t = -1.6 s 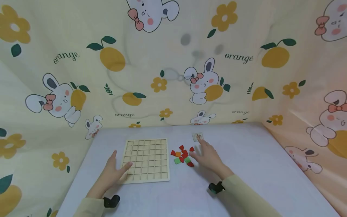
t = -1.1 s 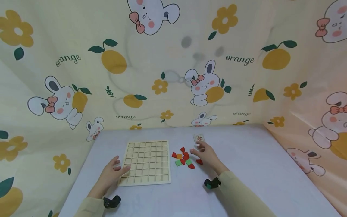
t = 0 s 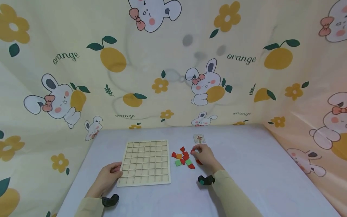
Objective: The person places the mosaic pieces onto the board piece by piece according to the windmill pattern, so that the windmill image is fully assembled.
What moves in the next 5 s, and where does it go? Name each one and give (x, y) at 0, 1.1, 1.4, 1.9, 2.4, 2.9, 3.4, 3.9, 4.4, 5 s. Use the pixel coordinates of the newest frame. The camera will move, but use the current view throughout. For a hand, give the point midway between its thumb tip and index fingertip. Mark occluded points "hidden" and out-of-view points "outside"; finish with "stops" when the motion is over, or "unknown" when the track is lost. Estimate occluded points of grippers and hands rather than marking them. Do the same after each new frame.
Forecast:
red quarter-circle mosaic piece: (192, 152) (192, 152) (193, 152) (169, 146) (148, 150) stops
right hand: (195, 151) (197, 151) (198, 150) (175, 144) (153, 147) (151, 149) (153, 148) (175, 146) (196, 151) (202, 158)

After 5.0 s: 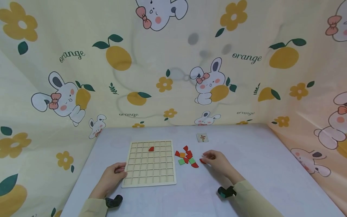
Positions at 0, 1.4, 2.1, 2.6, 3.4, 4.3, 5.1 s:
red quarter-circle mosaic piece: (203, 161) (203, 160) (200, 158) (187, 154) (159, 152) (150, 153) (151, 154)
right hand: (205, 157) (206, 160) (204, 158) (191, 152) (163, 151) (154, 153) (154, 153)

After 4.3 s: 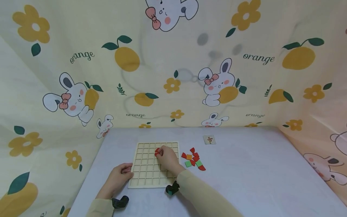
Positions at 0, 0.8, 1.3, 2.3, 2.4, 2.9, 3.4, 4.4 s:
right hand: (161, 154) (161, 154) (178, 150) (201, 150) (202, 152) (200, 154) (201, 158) (201, 159)

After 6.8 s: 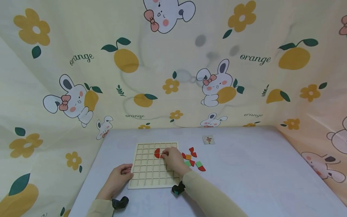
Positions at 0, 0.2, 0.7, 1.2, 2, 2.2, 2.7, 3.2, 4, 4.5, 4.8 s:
red quarter-circle mosaic piece: (191, 149) (191, 149) (191, 149) (191, 150) (191, 150) (191, 150) (191, 150) (192, 150) (193, 150) (194, 147) (181, 149)
right hand: (165, 155) (165, 155) (168, 156) (184, 151) (195, 148) (195, 148) (195, 149) (195, 149) (196, 148) (197, 145) (185, 147)

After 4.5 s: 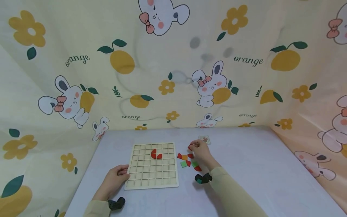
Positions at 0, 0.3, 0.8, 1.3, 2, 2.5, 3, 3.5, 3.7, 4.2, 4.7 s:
red quarter-circle mosaic piece: (190, 147) (177, 149) (166, 155) stops
right hand: (193, 145) (181, 147) (169, 153) (167, 155) (167, 156) (180, 149) (192, 152) (202, 163) (202, 167) stops

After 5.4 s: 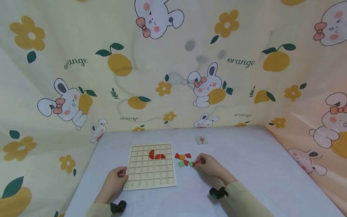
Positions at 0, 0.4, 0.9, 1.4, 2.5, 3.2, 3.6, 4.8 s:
red quarter-circle mosaic piece: (195, 163) (181, 161) (160, 161) (148, 160) (145, 162) stops
right hand: (199, 164) (185, 162) (165, 160) (152, 160) (148, 162) (154, 162) (173, 157) (196, 154)

